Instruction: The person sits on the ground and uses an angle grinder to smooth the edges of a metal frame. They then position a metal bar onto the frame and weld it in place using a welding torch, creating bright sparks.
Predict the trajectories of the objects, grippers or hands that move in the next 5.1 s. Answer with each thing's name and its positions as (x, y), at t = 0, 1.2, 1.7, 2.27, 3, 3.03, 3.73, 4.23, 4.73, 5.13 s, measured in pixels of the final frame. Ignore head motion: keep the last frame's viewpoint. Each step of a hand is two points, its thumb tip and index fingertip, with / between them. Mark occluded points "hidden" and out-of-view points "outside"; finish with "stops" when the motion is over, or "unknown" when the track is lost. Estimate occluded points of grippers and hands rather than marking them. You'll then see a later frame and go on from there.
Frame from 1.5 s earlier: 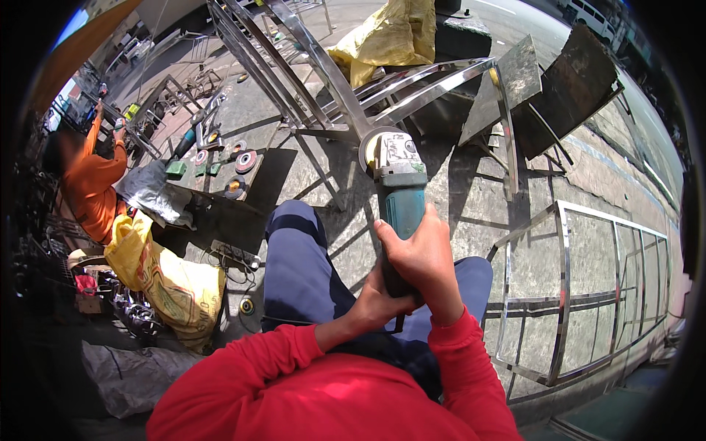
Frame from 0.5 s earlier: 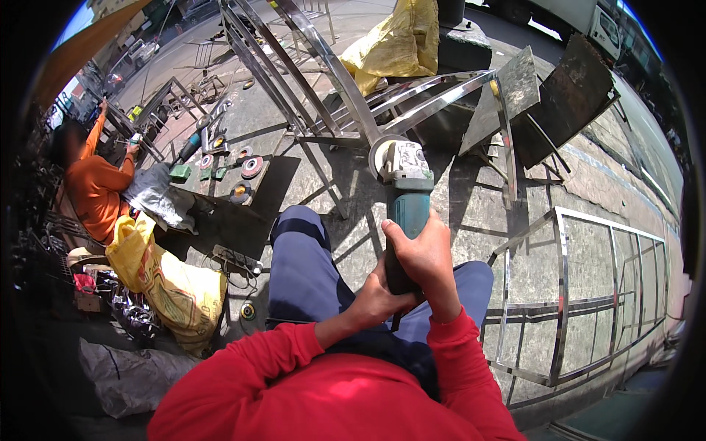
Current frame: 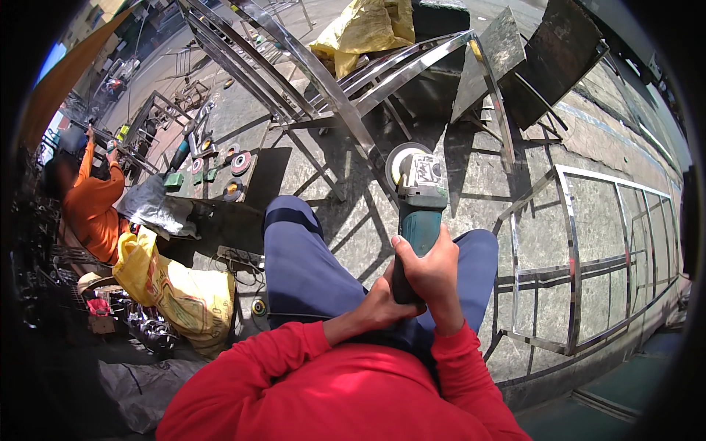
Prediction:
teal angle grinder: (418, 218) (403, 176) (397, 153) (390, 150) (396, 149) (396, 149) (394, 151) (398, 147) stops
left hand: (422, 307)/(414, 261) (417, 278)/(407, 230) (421, 245)/(414, 212) (421, 233)/(409, 200) (422, 234)/(411, 201) (423, 233)/(411, 199) (424, 234)/(413, 206) (425, 230)/(417, 211) stops
right hand: (400, 237)/(419, 231) (385, 199)/(413, 193) (384, 183)/(416, 166) (379, 185)/(411, 160) (383, 185)/(414, 160) (384, 184)/(414, 160) (384, 186)/(414, 161) (388, 178)/(416, 160) stops

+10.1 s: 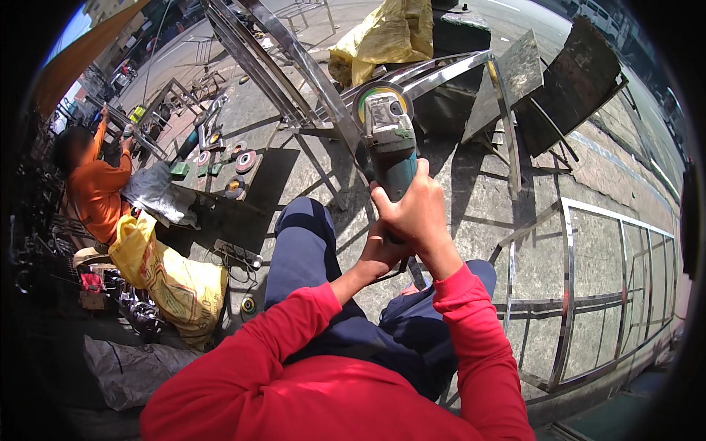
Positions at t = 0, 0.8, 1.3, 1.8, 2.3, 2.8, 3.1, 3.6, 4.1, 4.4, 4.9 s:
teal angle grinder: (392, 153) (396, 167) (396, 168) (394, 167) (403, 156) (395, 164) (408, 165) (399, 169) (390, 172) (389, 166) (390, 163)
left hand: (420, 242)/(412, 220) (424, 253)/(417, 228) (425, 252)/(418, 226) (425, 256)/(416, 226) (423, 247)/(416, 225) (422, 250)/(415, 225) (423, 257)/(419, 233) (422, 256)/(413, 231) (422, 254)/(413, 225) (423, 247)/(414, 220) (422, 245)/(411, 221)
right hand: (377, 188)/(413, 173) (381, 202)/(417, 185) (382, 202)/(417, 184) (380, 201)/(416, 183) (385, 185)/(418, 174) (380, 198)/(414, 179) (388, 194)/(421, 182) (385, 202)/(416, 180) (380, 209)/(414, 180) (380, 203)/(414, 175) (381, 201)/(414, 176)

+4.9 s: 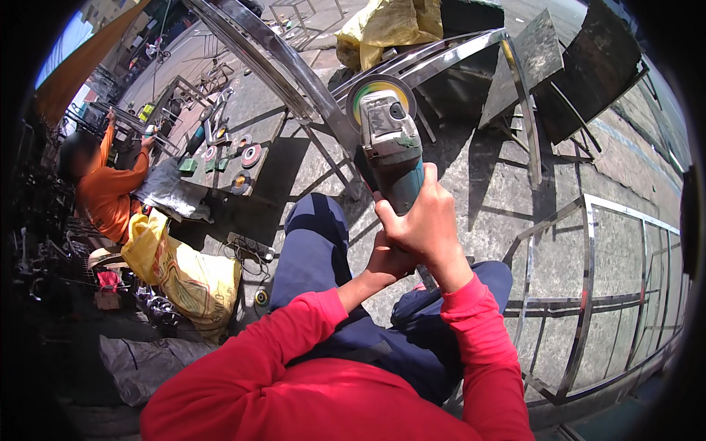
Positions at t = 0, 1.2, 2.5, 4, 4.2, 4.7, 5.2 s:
teal angle grinder: (394, 158) (400, 158) (405, 155) (415, 148) (417, 156) (409, 164) (398, 183)
left hand: (431, 247)/(420, 220) (438, 246)/(425, 218) (440, 252)/(430, 219) (440, 255)/(431, 228) (434, 260)/(427, 235) (429, 263)/(421, 239) (425, 291)/(413, 246)
right hand: (382, 202)/(419, 173) (384, 195)/(420, 174) (387, 196)/(425, 174) (398, 185)/(422, 170) (395, 194)/(422, 173) (380, 198)/(418, 185) (374, 211)/(409, 201)

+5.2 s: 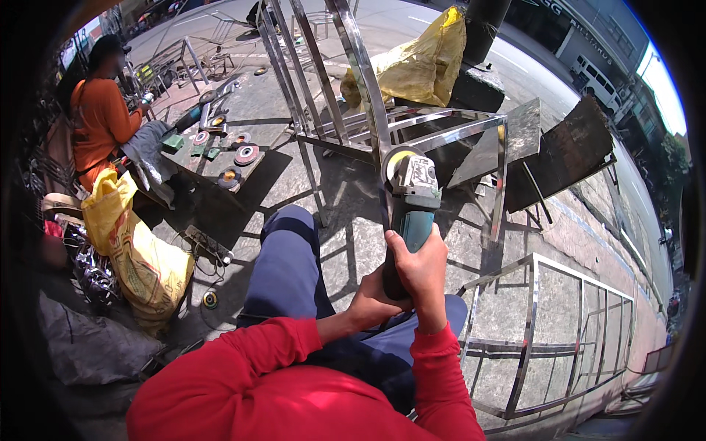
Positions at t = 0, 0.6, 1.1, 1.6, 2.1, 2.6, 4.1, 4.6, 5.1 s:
teal angle grinder: (411, 215) (404, 224) (406, 224) (389, 217) (350, 209) (236, 190) (198, 205) (223, 170) (227, 169)
left hand: (416, 304)/(407, 268) (408, 313)/(394, 276) (398, 311)/(388, 283) (370, 293)/(388, 293) (343, 300)/(366, 283) (251, 266)/(262, 240) (209, 225)/(210, 230) (238, 185)/(227, 191) (238, 182)/(222, 185)
right hand: (393, 232)/(415, 231) (382, 243)/(400, 240) (387, 241)/(396, 240) (364, 245)/(385, 238) (327, 241)/(349, 231) (260, 232)/(287, 227) (356, 322)/(371, 317) (364, 320)/(376, 319) (358, 317)/(371, 316)

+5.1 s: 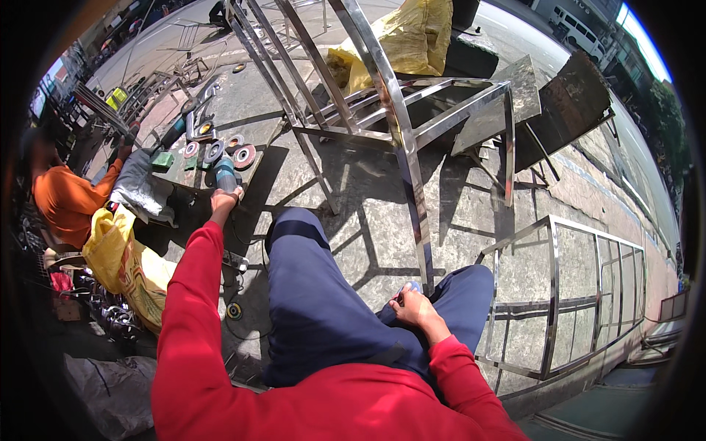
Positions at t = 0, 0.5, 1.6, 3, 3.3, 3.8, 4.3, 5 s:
stainless steel chair frame: (399, 123) (399, 123) (340, 162) (310, 201) (301, 214) (305, 234) (320, 252) (330, 227)
left hand: (239, 188)/(223, 194) (242, 176)/(223, 183) outside/(252, 1) (205, 30)/(209, 38) (184, 50)/(190, 58) (176, 74)/(185, 85) (165, 97)/(176, 108) (149, 109)/(154, 124)
right hand: (390, 303)/(401, 299) (408, 275)/(410, 277) (377, 263)/(368, 290) (364, 286)/(353, 297) (359, 297)/(354, 307) (369, 298)/(362, 308) (377, 302)/(369, 306) (364, 287)/(366, 307)

